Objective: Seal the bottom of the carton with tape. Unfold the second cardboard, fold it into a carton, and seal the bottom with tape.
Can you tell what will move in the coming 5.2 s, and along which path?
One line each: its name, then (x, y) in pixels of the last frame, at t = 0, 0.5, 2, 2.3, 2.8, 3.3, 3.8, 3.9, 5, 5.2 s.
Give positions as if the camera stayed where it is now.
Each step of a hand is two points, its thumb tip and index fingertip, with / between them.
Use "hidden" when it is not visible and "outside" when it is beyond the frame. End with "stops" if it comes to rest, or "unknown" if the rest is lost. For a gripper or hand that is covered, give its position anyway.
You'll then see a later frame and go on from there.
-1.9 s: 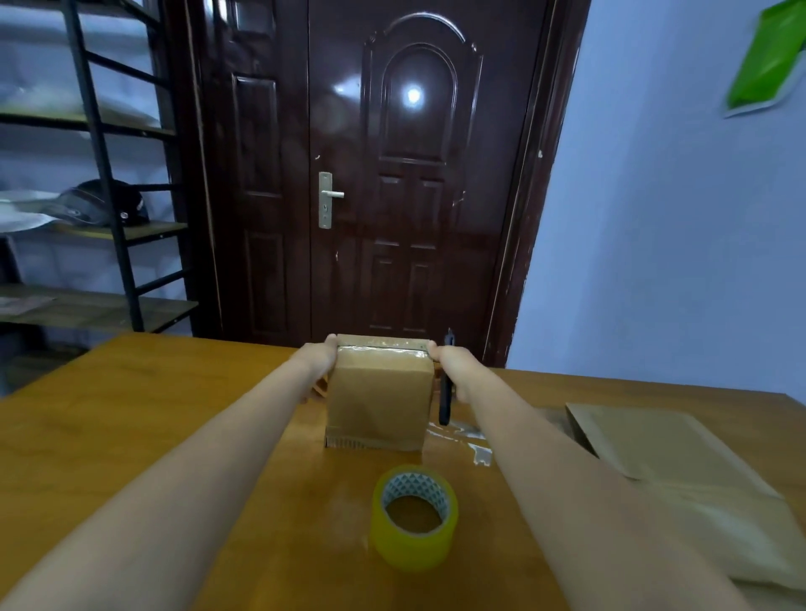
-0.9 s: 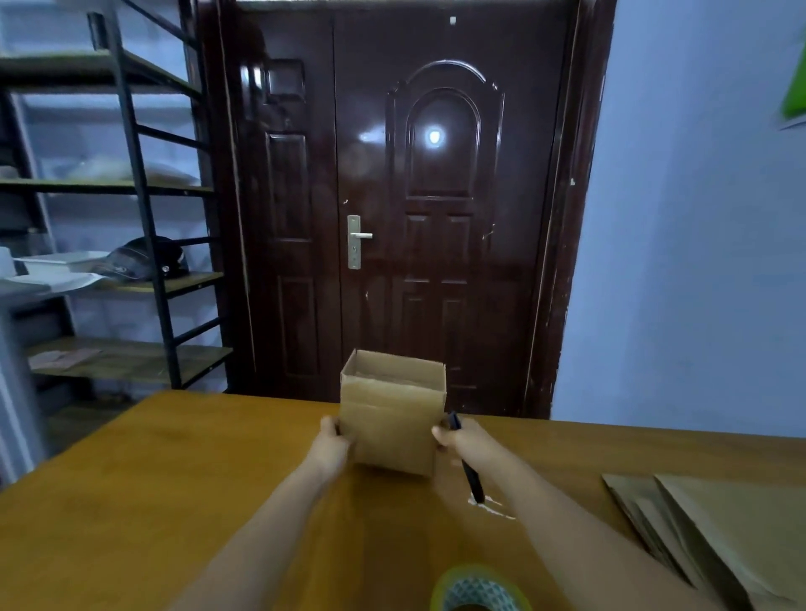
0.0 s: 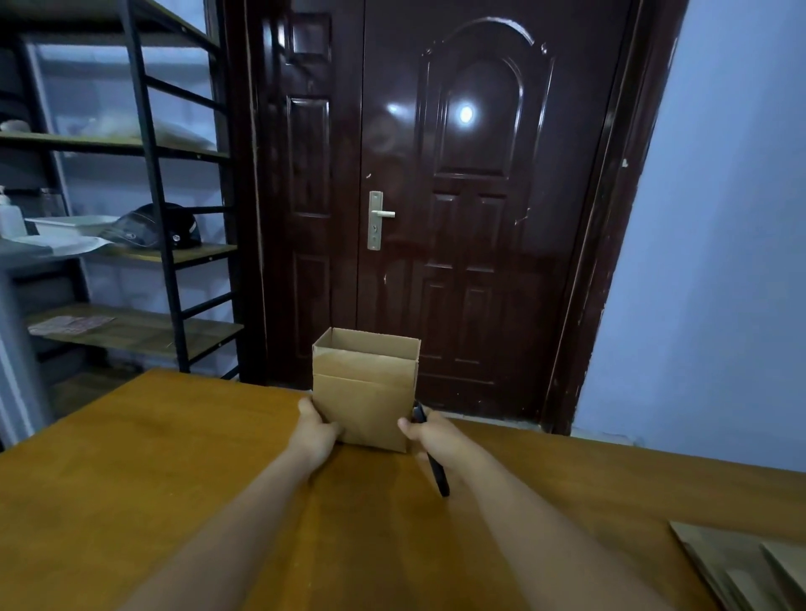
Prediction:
brown cardboard carton blank: (791, 567) (791, 567) outside (740, 454) (484, 372) (434, 414) (436, 430) (433, 438) (446, 452) (450, 453)
black utility knife: (431, 451) (471, 435) outside outside (662, 431) (536, 486) (600, 499) (594, 518) (584, 455) (576, 460)
left hand: (339, 424)/(318, 397) (323, 463)/(319, 416) outside outside (556, 395)/(536, 362) (507, 406)/(491, 390) (364, 379)/(377, 366) (364, 399)/(390, 378) (440, 422)/(450, 404) (428, 413)/(439, 391)
right hand: (395, 417)/(414, 404) (487, 452)/(465, 446) outside outside (660, 431)/(645, 372) (473, 527)/(535, 386) (535, 504)/(560, 422) (531, 511)/(544, 428) (518, 452)/(519, 415) (514, 456)/(517, 448)

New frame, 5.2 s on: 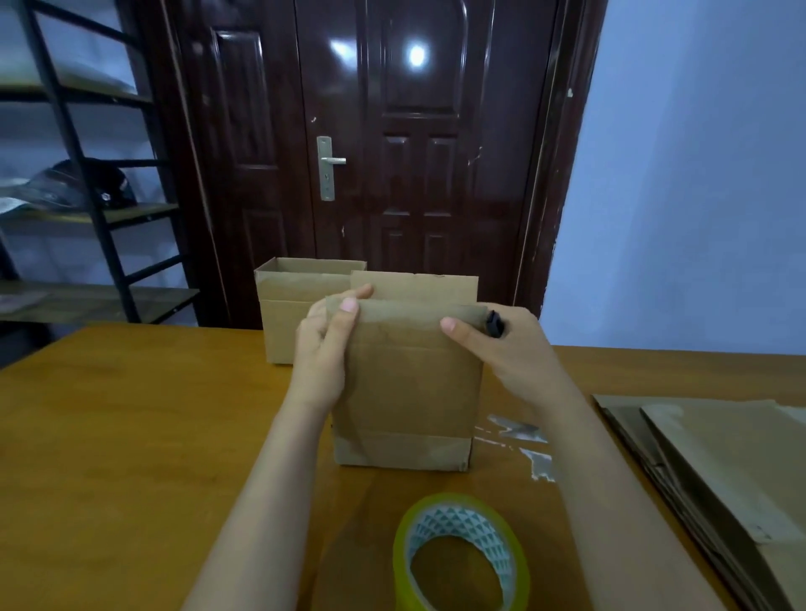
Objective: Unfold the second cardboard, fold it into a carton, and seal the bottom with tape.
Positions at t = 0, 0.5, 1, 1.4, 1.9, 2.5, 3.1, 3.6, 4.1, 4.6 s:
brown cardboard carton blank: (408, 374) (407, 376) (405, 388) stops
black utility knife: (495, 325) (487, 316) (480, 322) (479, 324) (479, 324) (472, 324) (455, 321) (499, 343) (478, 482) (496, 509)
left hand: (357, 295)/(375, 288) (374, 308)/(361, 286) (371, 310)/(365, 296) (370, 313)/(376, 325) (379, 309)/(384, 324) (373, 308)/(369, 327) (382, 314)/(376, 331) (373, 356)/(361, 359) outside/(386, 585) outside/(385, 605)
right hand: (435, 319)/(449, 330) (436, 322)/(453, 289) (440, 320)/(450, 289) (448, 316)/(453, 332) (454, 311)/(450, 328) (451, 312)/(442, 320) (444, 320)/(446, 325) (499, 345)/(490, 339) (466, 493)/(481, 503) (487, 540)/(514, 549)

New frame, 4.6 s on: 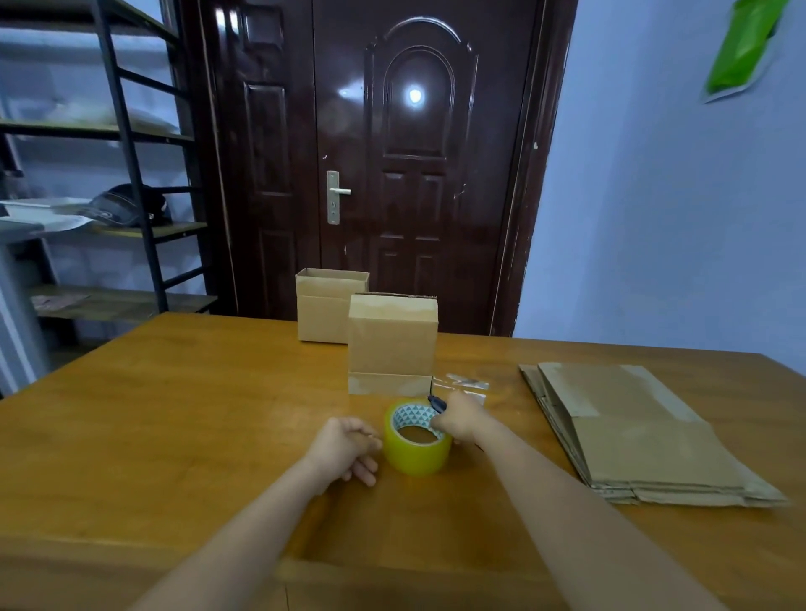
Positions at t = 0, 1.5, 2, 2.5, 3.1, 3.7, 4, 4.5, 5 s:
yellowish roll of clear tape: (417, 437) (412, 292) (485, 301) (480, 311) (501, 290) (508, 287) (516, 280) (530, 294) (517, 300)
black utility knife: (440, 404) (462, 300) (468, 249) (521, 291) (483, 252) (503, 239) (510, 232) (519, 247) (507, 256)
left hand: (380, 444)/(379, 443) (387, 324)/(390, 314) (338, 273)/(341, 256) (331, 259)/(335, 247) (331, 254)/(341, 252) (345, 268)/(353, 268) (352, 266)/(359, 266) (371, 276)/(374, 277) (379, 280)/(383, 275)
right hand: (435, 423)/(447, 421) (430, 251)/(419, 275) (442, 257)/(476, 268) (475, 267)/(484, 288) (465, 255)/(493, 264) (477, 245)/(499, 262) (485, 240)/(513, 251) (496, 256)/(523, 267) (484, 267)/(514, 271)

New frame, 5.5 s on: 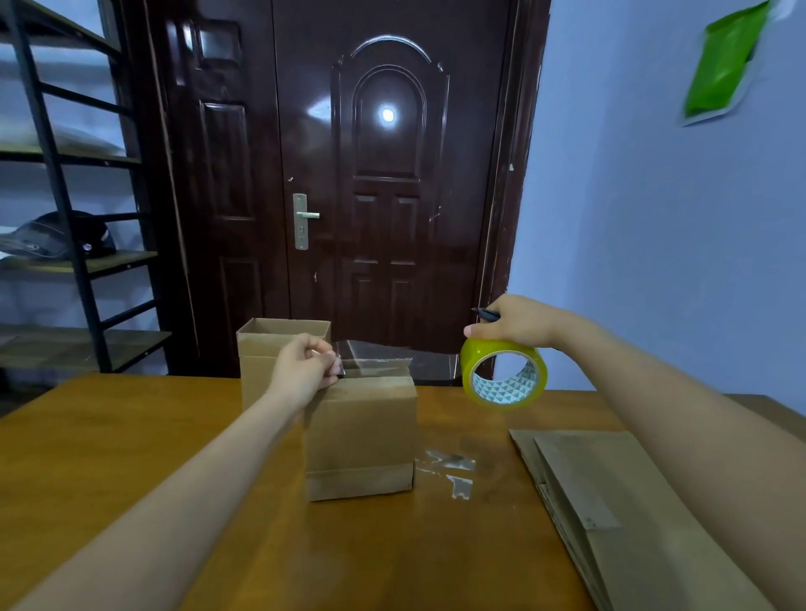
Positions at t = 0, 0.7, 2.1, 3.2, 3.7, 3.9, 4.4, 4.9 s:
brown cardboard carton blank: (360, 432) (352, 440) (349, 449) stops
yellowish roll of clear tape: (504, 370) (499, 373) (474, 422) (453, 448) (451, 454) stops
black utility knife: (489, 315) (484, 316) (462, 359) (457, 387) stops
left hand: (328, 354)/(331, 354) (327, 351)/(329, 354) (313, 360)/(312, 347) (312, 362)/(316, 341) (311, 360)/(310, 355) (309, 365)/(310, 360) (303, 367)/(307, 370) (302, 364)/(308, 371)
right hand: (462, 328)/(499, 334) (454, 327)/(494, 334) (434, 368)/(465, 383) (424, 393)/(455, 413) (427, 397)/(457, 416) (427, 397)/(453, 417) stops

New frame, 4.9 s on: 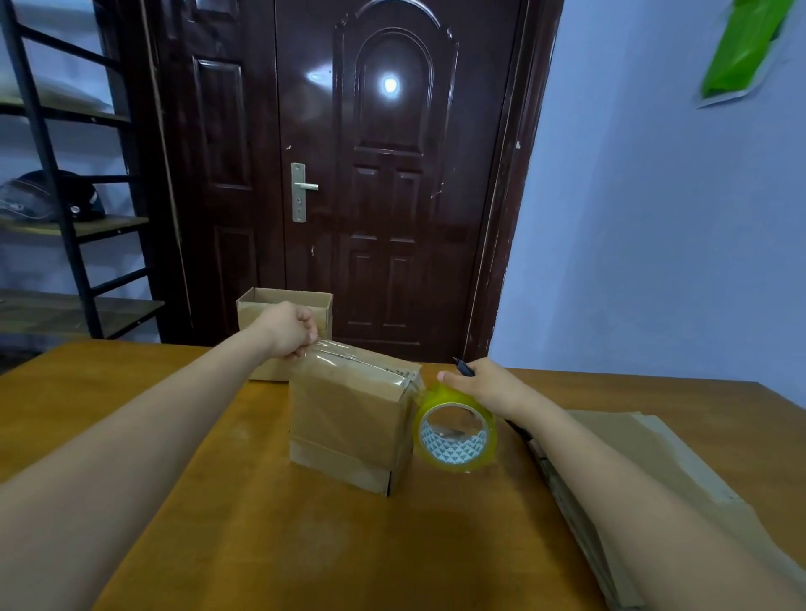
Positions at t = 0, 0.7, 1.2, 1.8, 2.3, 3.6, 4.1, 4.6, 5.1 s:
yellowish roll of clear tape: (455, 428) (448, 429) (452, 429) (439, 420) (441, 426) (433, 444) stops
black utility knife: (466, 369) (462, 372) (462, 369) (462, 379) (468, 391) (437, 423) (484, 419) (460, 419) (458, 417)
left hand: (306, 334)/(313, 342) (307, 346)/(317, 351) (292, 369)/(306, 370) (358, 356)/(359, 339) (399, 361)/(397, 356) (403, 361)/(402, 355) stops
right hand: (433, 372)/(457, 396) (429, 374)/(450, 398) (428, 373)/(457, 391) (419, 371)/(438, 390) (421, 373)/(444, 395) (426, 389)/(425, 381) (451, 390)/(442, 379) (435, 398)/(441, 402) (433, 396)/(436, 399)

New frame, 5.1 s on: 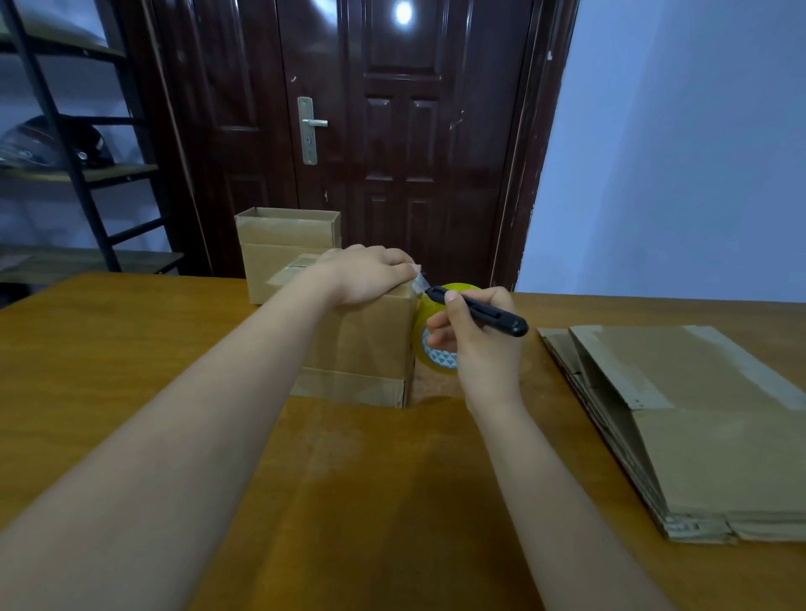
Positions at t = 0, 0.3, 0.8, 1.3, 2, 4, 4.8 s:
brown cardboard carton blank: (355, 338) (357, 339) (356, 339) (357, 339) (356, 338) (360, 338) (344, 319)
yellowish roll of clear tape: (443, 329) (443, 329) (443, 329) (443, 329) (433, 308) (444, 341) (468, 292)
black utility knife: (479, 311) (481, 310) (485, 310) (525, 306) (444, 302) (480, 314) (513, 254)
left hand: (418, 259)/(414, 260) (418, 259)/(416, 260) (417, 259)/(416, 260) (418, 259)/(417, 260) (416, 259)/(415, 260) (417, 297)/(403, 272) (415, 243)/(413, 232)
right hand: (449, 289)/(453, 293) (453, 289)/(454, 294) (459, 292)/(457, 298) (501, 273)/(493, 280) (419, 309)/(435, 272) (459, 299)/(470, 289) (486, 237)/(492, 226)

